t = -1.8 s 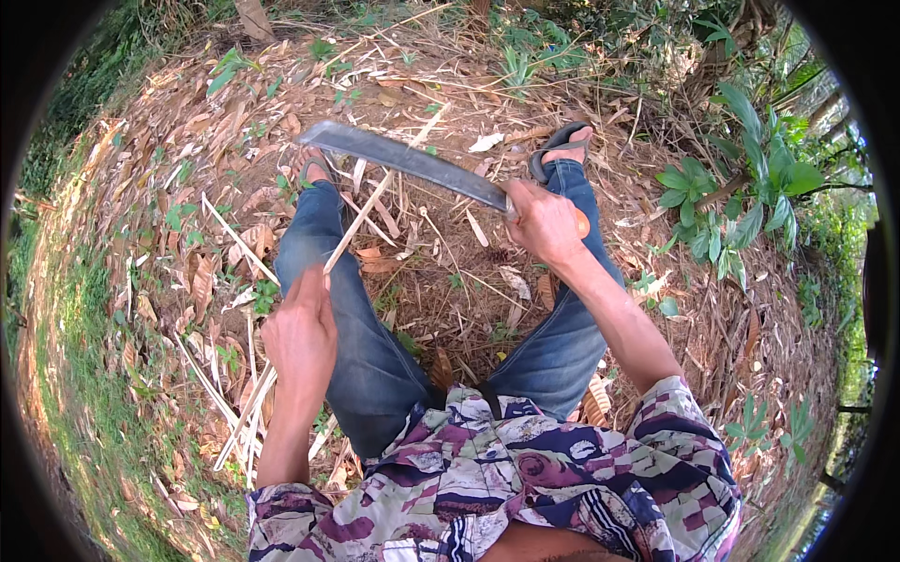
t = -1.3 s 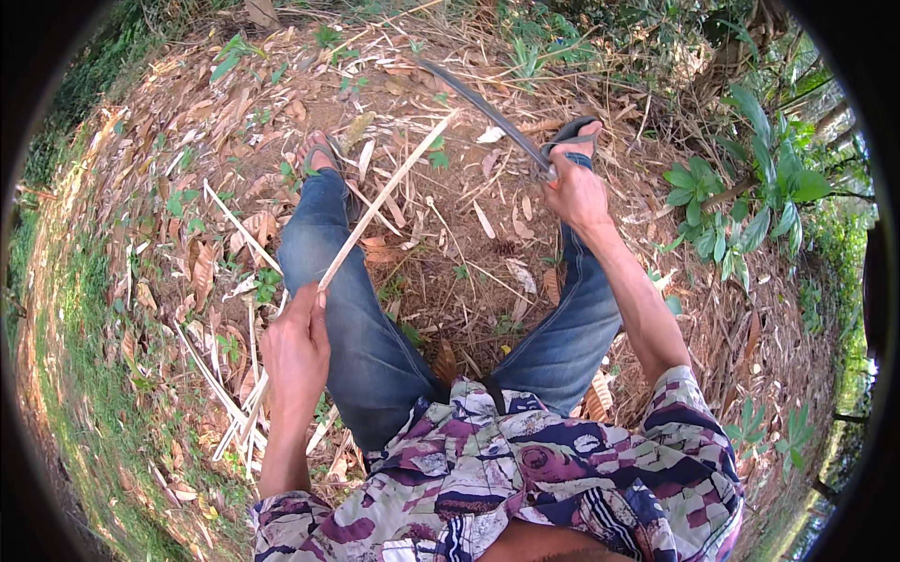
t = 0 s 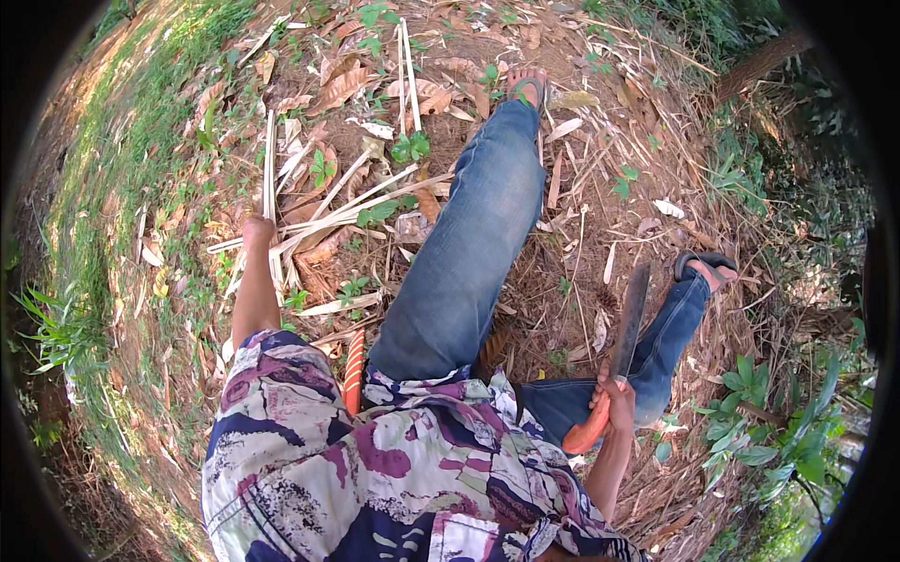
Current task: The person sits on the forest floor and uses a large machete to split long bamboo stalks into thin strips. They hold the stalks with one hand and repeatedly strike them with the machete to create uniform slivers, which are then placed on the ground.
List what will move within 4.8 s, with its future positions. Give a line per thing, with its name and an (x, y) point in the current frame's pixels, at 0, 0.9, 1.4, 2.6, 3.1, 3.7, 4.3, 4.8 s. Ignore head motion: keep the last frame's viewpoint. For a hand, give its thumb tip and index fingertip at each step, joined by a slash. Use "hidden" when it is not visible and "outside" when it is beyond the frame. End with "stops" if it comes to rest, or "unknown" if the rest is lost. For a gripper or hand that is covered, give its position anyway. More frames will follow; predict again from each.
machete with orange handle: (623, 351) (621, 361) (635, 365) (658, 233) (617, 231) (581, 292) (603, 249) (578, 296)
flat bamboo strip: (269, 176) hidden (649, 74) (669, 189) (647, 206) (645, 178) (662, 170) (652, 158)
right hand: (602, 378)/(602, 374) (598, 377)/(596, 375) (606, 382)/(607, 378) (626, 270)/(626, 271) (588, 281)/(596, 284) (553, 324)/(559, 328) (577, 288)/(585, 291) (563, 307)/(563, 318)

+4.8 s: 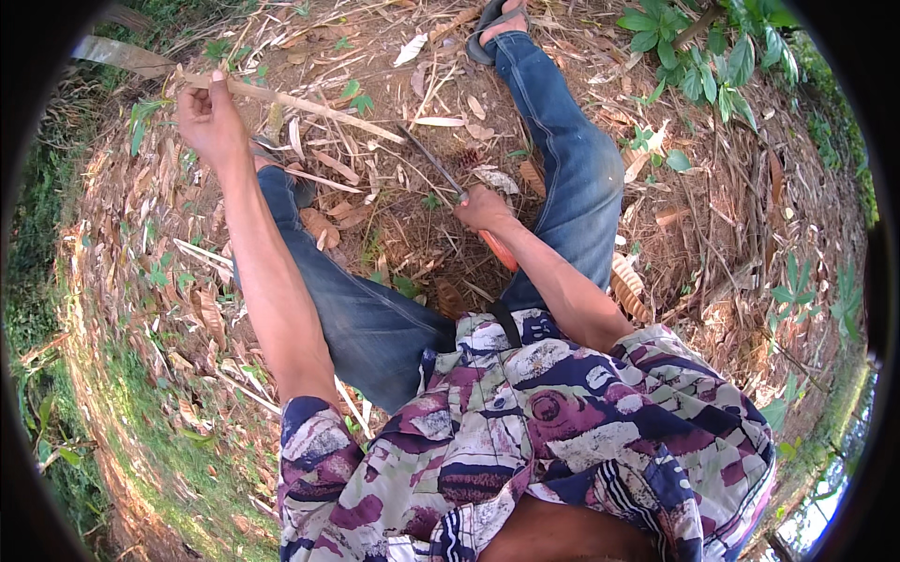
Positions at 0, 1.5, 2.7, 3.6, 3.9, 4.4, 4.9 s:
machete with orange handle: (453, 185) (362, 142) (415, 165) (423, 177) (382, 179) (381, 171) (385, 170)
flat bamboo strip: (292, 101) (273, 125) (278, 120) (280, 133) (290, 139) stops
left hand: (216, 72)/(213, 75) (171, 133)/(226, 118) (172, 118)/(218, 100) (172, 127)/(209, 119) (169, 139)/(211, 130) (183, 119)/(229, 117) (178, 129)/(223, 126)
right hand: (456, 206)/(471, 208) (394, 181)/(401, 175) (434, 198)/(447, 192) (443, 216)/(452, 209) (401, 214)/(412, 203) (412, 214)/(423, 204) (419, 209)/(432, 197)

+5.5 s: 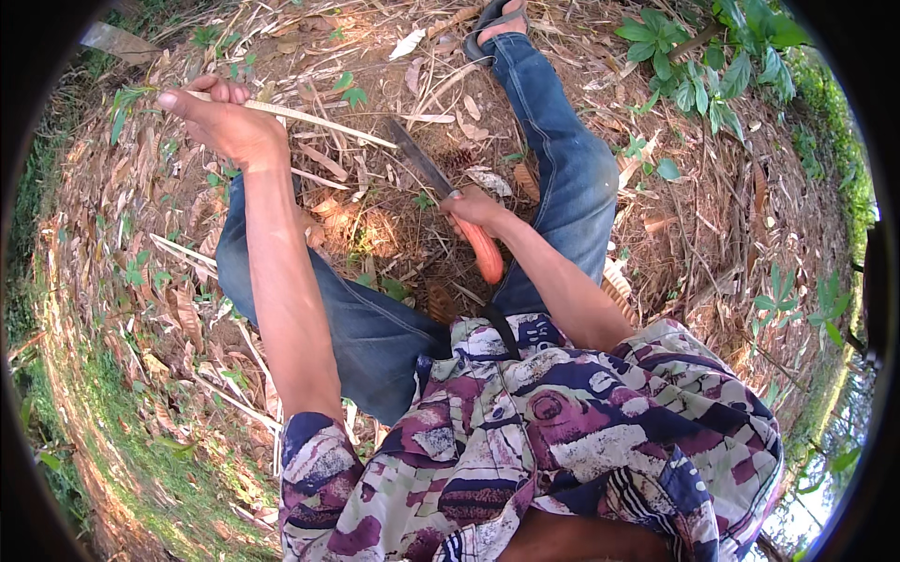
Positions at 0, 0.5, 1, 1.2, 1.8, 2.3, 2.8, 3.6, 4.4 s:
machete with orange handle: (443, 190) (360, 162) (417, 176) (398, 167) (437, 188) (414, 175) (433, 196) (431, 199) (413, 131)
flat bamboo strip: (284, 111) (297, 119) (285, 108) (282, 113) (285, 109) (273, 118) (269, 128) (256, 140) (303, 98)
left hand: (158, 105)/(211, 92) (177, 87)/(211, 97) (180, 76)/(212, 89) (177, 78)/(210, 90) (175, 75)/(207, 82) (158, 97)/(213, 85) (171, 84)/(202, 100) (146, 108)/(175, 126) (200, 55)/(236, 71)
right hand: (444, 211)/(448, 218) (388, 211)/(404, 202) (430, 207)/(441, 199) (428, 211)/(438, 205) (452, 209)/(465, 206) (424, 201)/(434, 202) (438, 215)/(447, 218) (439, 227)/(453, 228) (430, 184)/(447, 171)

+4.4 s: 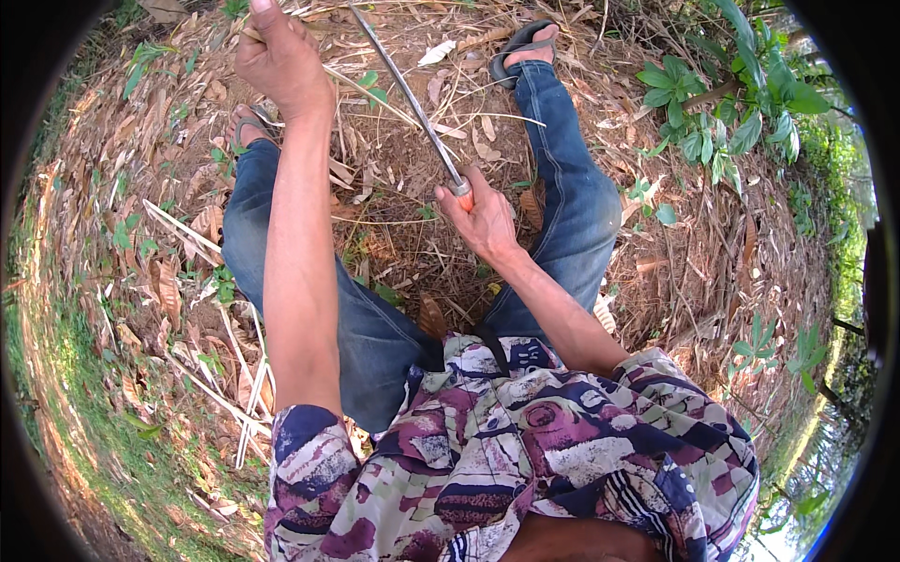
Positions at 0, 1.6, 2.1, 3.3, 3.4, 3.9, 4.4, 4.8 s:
machete with orange handle: (433, 138) (448, 184) (456, 150) (463, 46) (442, 50) (440, 49) outside outside
flat bamboo strip: (345, 80) (347, 74) (294, 128) (349, 17) (367, 8) (414, 17) (445, 44) (445, 67)
left hand: (252, 8)/(282, 36) (250, 10)/(295, 26) (111, 87)/(161, 78) (359, 82)/(376, 73) (369, 80)/(389, 74) (394, 96)/(408, 88) (415, 113)/(433, 106) (399, 157)/(418, 150)
right hand: (442, 193)/(459, 183) (448, 210)/(466, 204) (452, 208)/(468, 199) (489, 137)/(512, 114) (502, 130)/(522, 107) (529, 90)/(535, 68) (604, 30)/(608, 14) (639, 8)/(645, 16)

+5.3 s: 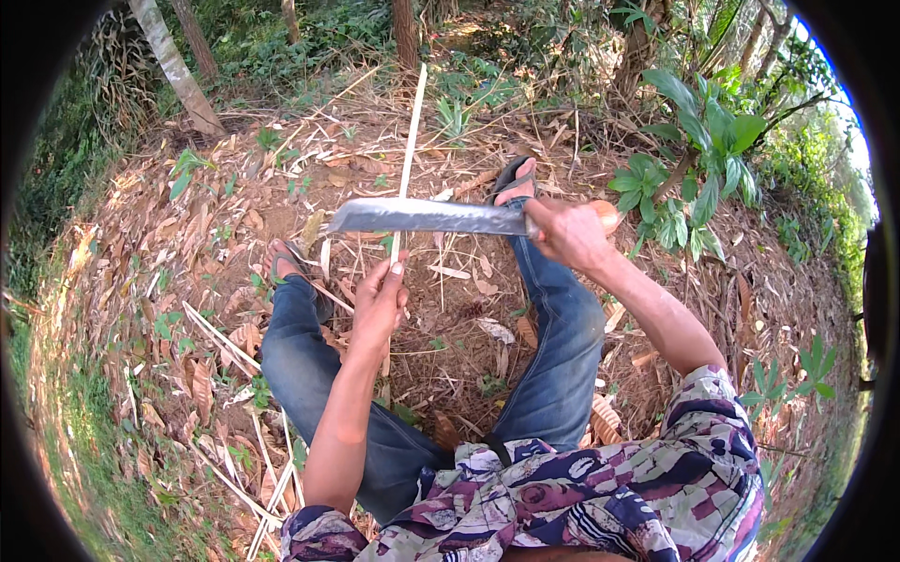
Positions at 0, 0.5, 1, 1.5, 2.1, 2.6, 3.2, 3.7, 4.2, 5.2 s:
machete with orange handle: (471, 219) (459, 181) (462, 163) (483, 151) (442, 245) (492, 122) (450, 223) (577, 116) (500, 287) (508, 294)
flat bamboo strip: (402, 197) (419, 221) (423, 220) (430, 232) (410, 211) (430, 228) (409, 211) (420, 178) (181, 436) (180, 350)
left hand: (400, 269)/(405, 257) (409, 288)/(423, 278) (409, 288)/(425, 281) (414, 300)/(431, 289) (407, 282)/(418, 280) (412, 308)/(426, 306) (394, 307)/(396, 290) (391, 317)/(395, 298) (209, 470)/(208, 468) (197, 368)/(198, 360)
right hand: (540, 228)/(539, 214) (525, 193)/(523, 179) (522, 177)/(520, 165) (541, 164)/(540, 150) (513, 246)/(507, 231) (538, 151)/(548, 141) (515, 228)/(511, 211) (576, 140)/(585, 140) (510, 310)/(509, 311) (509, 312)/(509, 313)

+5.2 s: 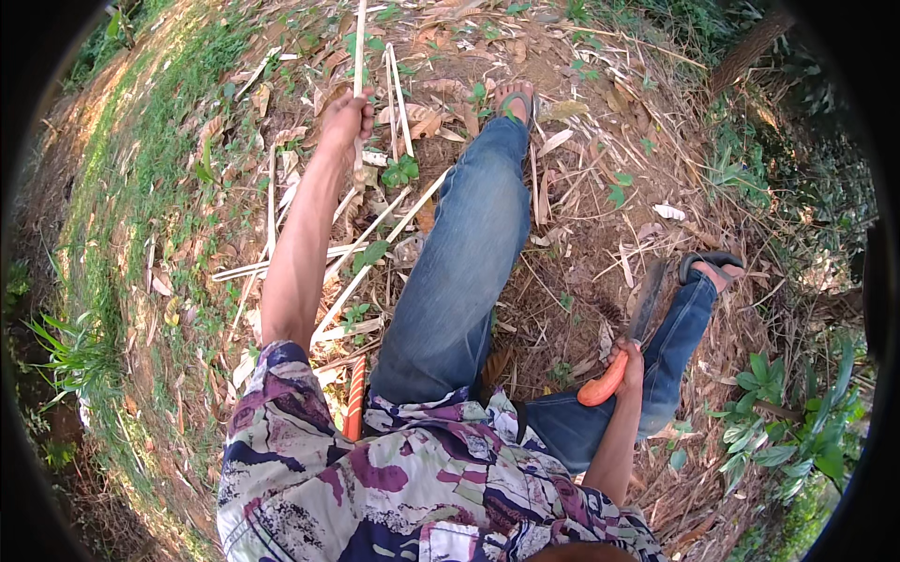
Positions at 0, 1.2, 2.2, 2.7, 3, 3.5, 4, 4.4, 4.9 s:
machete with orange handle: (636, 330) (644, 325) (631, 173) (633, 174) (752, 190) (731, 214) (636, 209) (696, 203) (826, 268)
flat bamboo strip: (359, 70) (396, 103) stops
thick bamboo strip: hidden (244, 201) (681, 145) (672, 140) (649, 211) (642, 144) (652, 132) (664, 161) (670, 151)
left hand: (364, 97)/(370, 92) (251, 258)/(256, 264) (626, 202)/(629, 217) (628, 194)/(633, 211) (615, 233)/(608, 256) (604, 198)/(614, 216) (591, 203)/(599, 186) (598, 222)/(607, 218) (603, 229)/(616, 224)
right hand: (622, 341)/(620, 341) (627, 340)/(626, 339) (667, 249)/(681, 227) (679, 229)/(689, 211) (751, 235)/(756, 222) (733, 287)/(746, 278) (681, 271)/(690, 251) (731, 264)/(741, 248) (805, 280)/(801, 282)

